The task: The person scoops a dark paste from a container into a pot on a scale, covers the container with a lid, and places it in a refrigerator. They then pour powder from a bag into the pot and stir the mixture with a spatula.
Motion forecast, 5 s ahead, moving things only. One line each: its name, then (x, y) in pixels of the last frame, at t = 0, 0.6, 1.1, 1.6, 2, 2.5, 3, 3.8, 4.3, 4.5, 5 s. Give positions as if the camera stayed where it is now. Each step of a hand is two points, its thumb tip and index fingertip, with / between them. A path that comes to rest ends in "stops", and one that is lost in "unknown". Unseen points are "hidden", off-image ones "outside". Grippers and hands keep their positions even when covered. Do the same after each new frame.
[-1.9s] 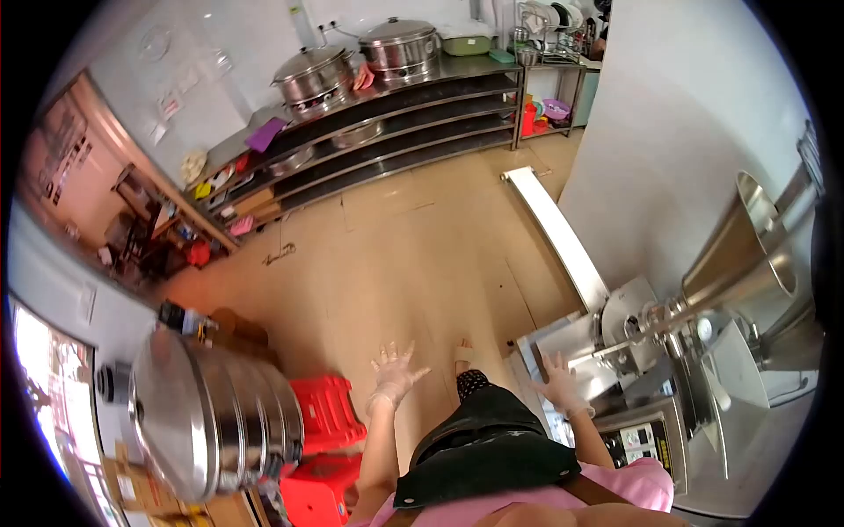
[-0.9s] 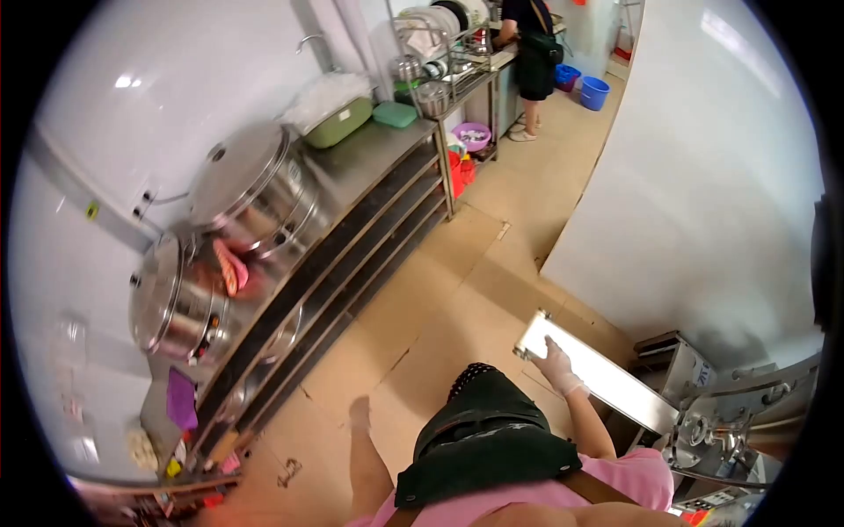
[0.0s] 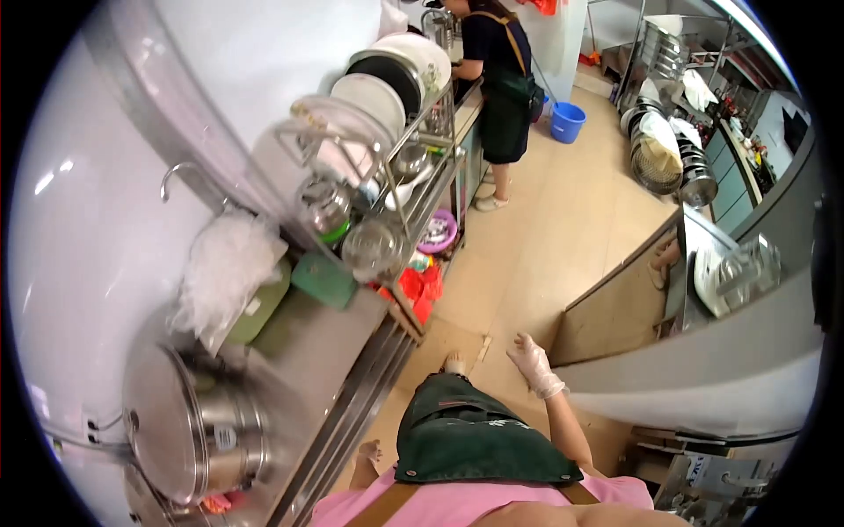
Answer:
metal spoon: hidden hidden hidden hidden hidden hidden (442, 460) outside hidden hidden hidden
left hand: (381, 439)/(382, 448) (433, 293)/(428, 297) (452, 288)/(456, 296) (451, 269)/(452, 277) (511, 276)/(509, 285) (527, 331)/(519, 335) (445, 437)/(437, 476) outside unknown
right hand: (509, 352)/(520, 334) (532, 184)/(535, 181) (471, 91)/(472, 90) (418, 72)/(414, 72) (416, 55)/(413, 58) (443, 42)/(439, 38) (440, 460)/(435, 464) outside unknown

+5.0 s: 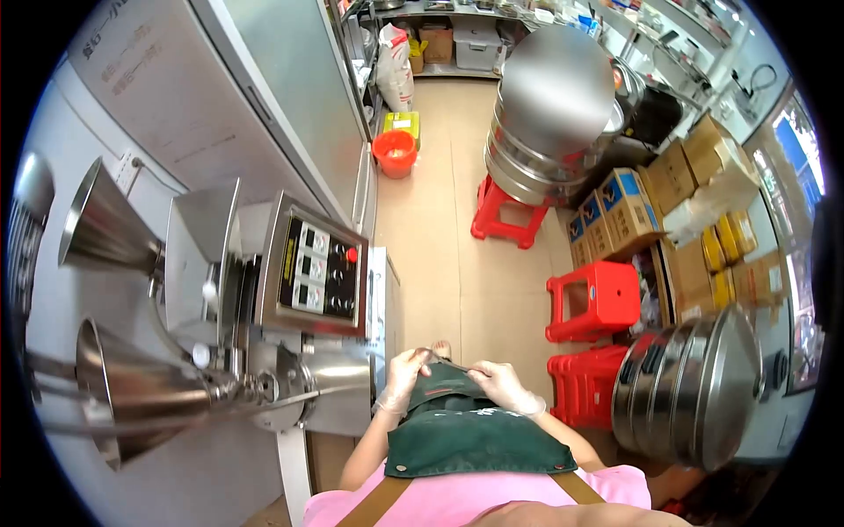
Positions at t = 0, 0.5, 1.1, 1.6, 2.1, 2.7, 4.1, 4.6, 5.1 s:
metal spoon: (450, 364) (461, 172) (434, 71) (463, 38) (469, 18) (493, 7) (509, 6) stops
left hand: (426, 352)/(431, 353) (450, 169)/(452, 176) (424, 76)/(424, 78) (456, 40)/(455, 42) (461, 23)/(462, 25) (488, 7)/(487, 9) (495, 13)/(494, 13) (503, 12)/(499, 12) (502, 13)/(501, 12)
right hand: (471, 372)/(470, 367) (479, 170)/(476, 171) (445, 65)/(445, 66) (469, 34)/(469, 35) (476, 13)/(475, 13) (499, 5)/(497, 6) (513, 6)/(512, 7) stops

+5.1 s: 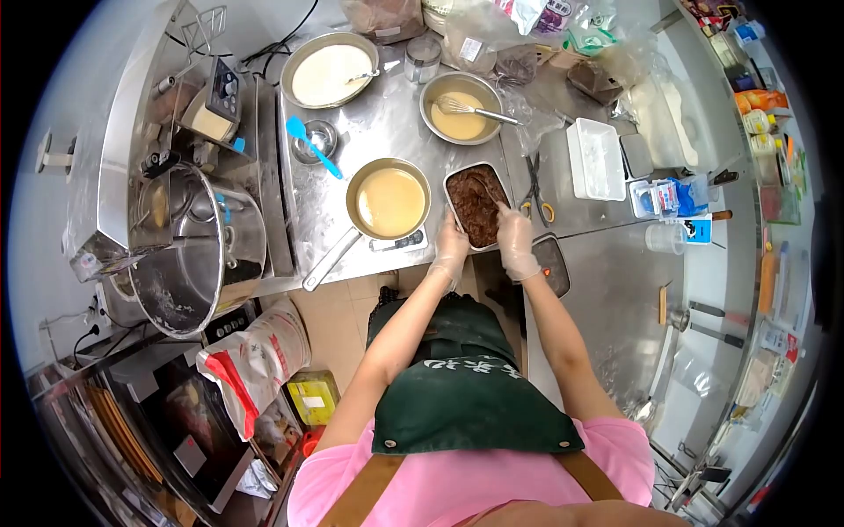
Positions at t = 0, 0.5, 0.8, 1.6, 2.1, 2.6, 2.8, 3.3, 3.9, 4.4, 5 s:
metal spoon: (491, 195) (481, 213) (493, 209) (393, 213) (457, 196) (496, 207) (501, 204) (492, 214) (407, 206) (409, 207) (496, 185)
left hand: (460, 229)/(455, 203) (461, 232)/(451, 207) (463, 244)/(440, 217) (460, 258)/(455, 240) (462, 255)/(453, 237) (458, 234)/(453, 208) (459, 233)/(456, 206) (461, 235)/(456, 210) (463, 237)/(459, 230) (466, 241)/(460, 229) (456, 237)/(447, 211)
right hand: (501, 215)/(498, 202) (489, 219)/(481, 213) (502, 220)/(494, 213) (424, 235)/(411, 218) (477, 221)/(469, 208) (515, 227)/(508, 212) (512, 222)/(509, 211) (502, 222)/(495, 217) (432, 227)/(422, 209) (430, 228)/(426, 210) (516, 205)/(506, 190)

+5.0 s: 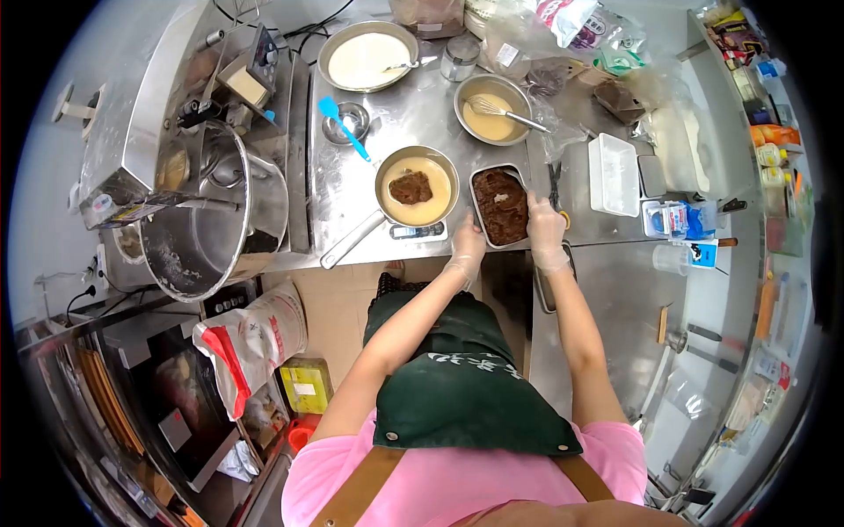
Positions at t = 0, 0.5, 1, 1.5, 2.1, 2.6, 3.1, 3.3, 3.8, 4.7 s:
metal spoon: (521, 186) (514, 193) (504, 216) (505, 200) (426, 197) (505, 189) (512, 189) (507, 191) (514, 196) (490, 196)
left hand: (475, 233)/(469, 207) (480, 229)/(475, 203) (477, 230)/(473, 204) (478, 241)/(469, 215) (480, 244)/(481, 240) (475, 242)/(471, 225) (475, 230)/(470, 209) (479, 229)/(475, 207) (478, 226)/(473, 205) (479, 230)/(473, 214)
right hand: (539, 208)/(530, 192) (535, 214)/(528, 203) (511, 222)/(503, 217) (517, 223)/(511, 209) (454, 228)/(441, 207) (518, 215)/(515, 200) (534, 210)/(524, 196) (528, 209)/(518, 195) (529, 215)/(526, 207) (508, 224)/(502, 210)

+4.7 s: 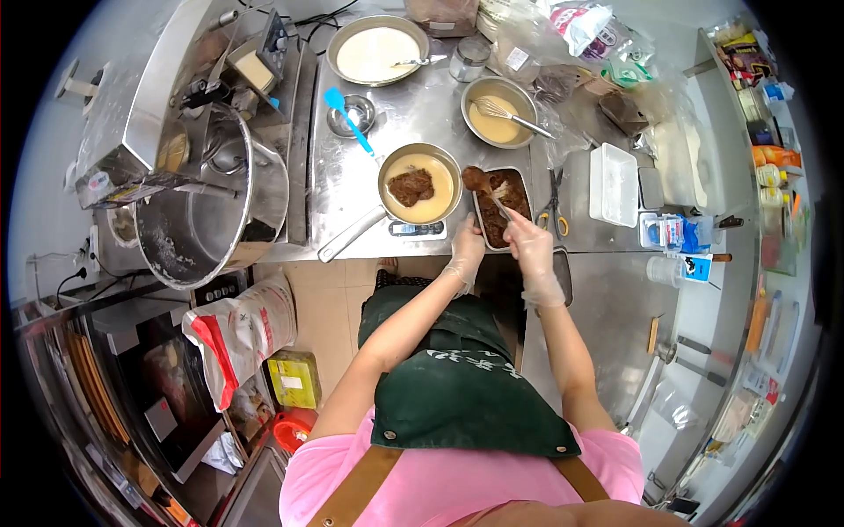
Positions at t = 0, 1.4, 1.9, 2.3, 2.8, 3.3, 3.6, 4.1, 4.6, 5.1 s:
metal spoon: (493, 198) (520, 215) (513, 215) (501, 214) (448, 195) (461, 192) (503, 195) (529, 208) (533, 232) (519, 238)
left hand: (477, 232)/(472, 215) (476, 246)/(474, 224) (478, 242)/(471, 218) (480, 239)/(479, 216) (486, 231)/(487, 229) (487, 232)/(488, 234) (479, 245)/(477, 224) (479, 254)/(475, 234) (501, 274)/(512, 245) (502, 262)/(525, 226)
right hand: (509, 227)/(504, 212) (531, 235)/(528, 227) (521, 228)/(520, 216) (508, 220)/(504, 214) (471, 225)/(461, 204) (483, 209)/(469, 202) (521, 217)/(508, 207) (543, 235)/(535, 226) (540, 257)/(537, 242) (527, 264)/(524, 249)

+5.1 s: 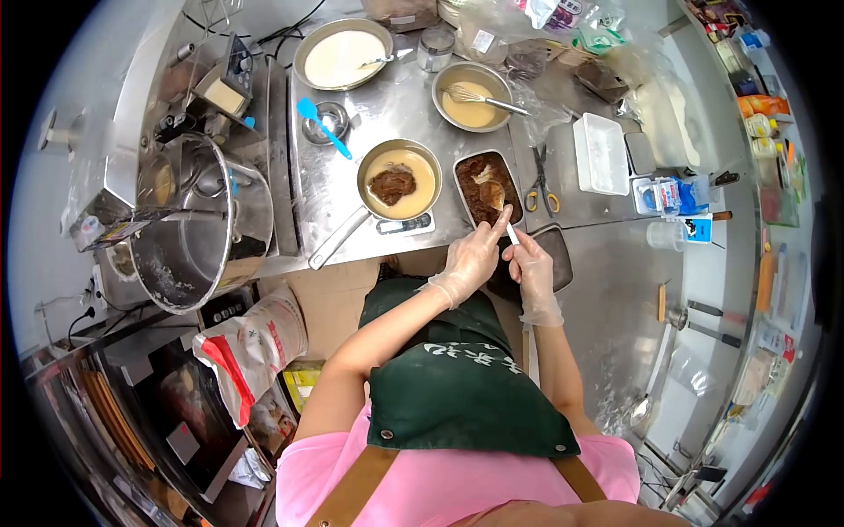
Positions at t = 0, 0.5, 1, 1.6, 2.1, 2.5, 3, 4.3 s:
metal spoon: (505, 220) (461, 212) (435, 208) (433, 220) (422, 195) (412, 190) (438, 215) (442, 191)
left hand: (490, 247)/(508, 207) (445, 241)/(461, 198) (408, 225)/(428, 187) (398, 214)/(400, 163) (390, 237)/(385, 185) (363, 230)/(343, 187) (411, 237)/(430, 194) (398, 224)/(402, 175)
right hand: (516, 246)/(512, 231) (476, 239)/(469, 222) (456, 235)/(447, 218) (451, 241)/(445, 227) (444, 220)/(436, 201) (446, 221)/(426, 198) (467, 236)/(449, 218) (462, 224)/(459, 203)

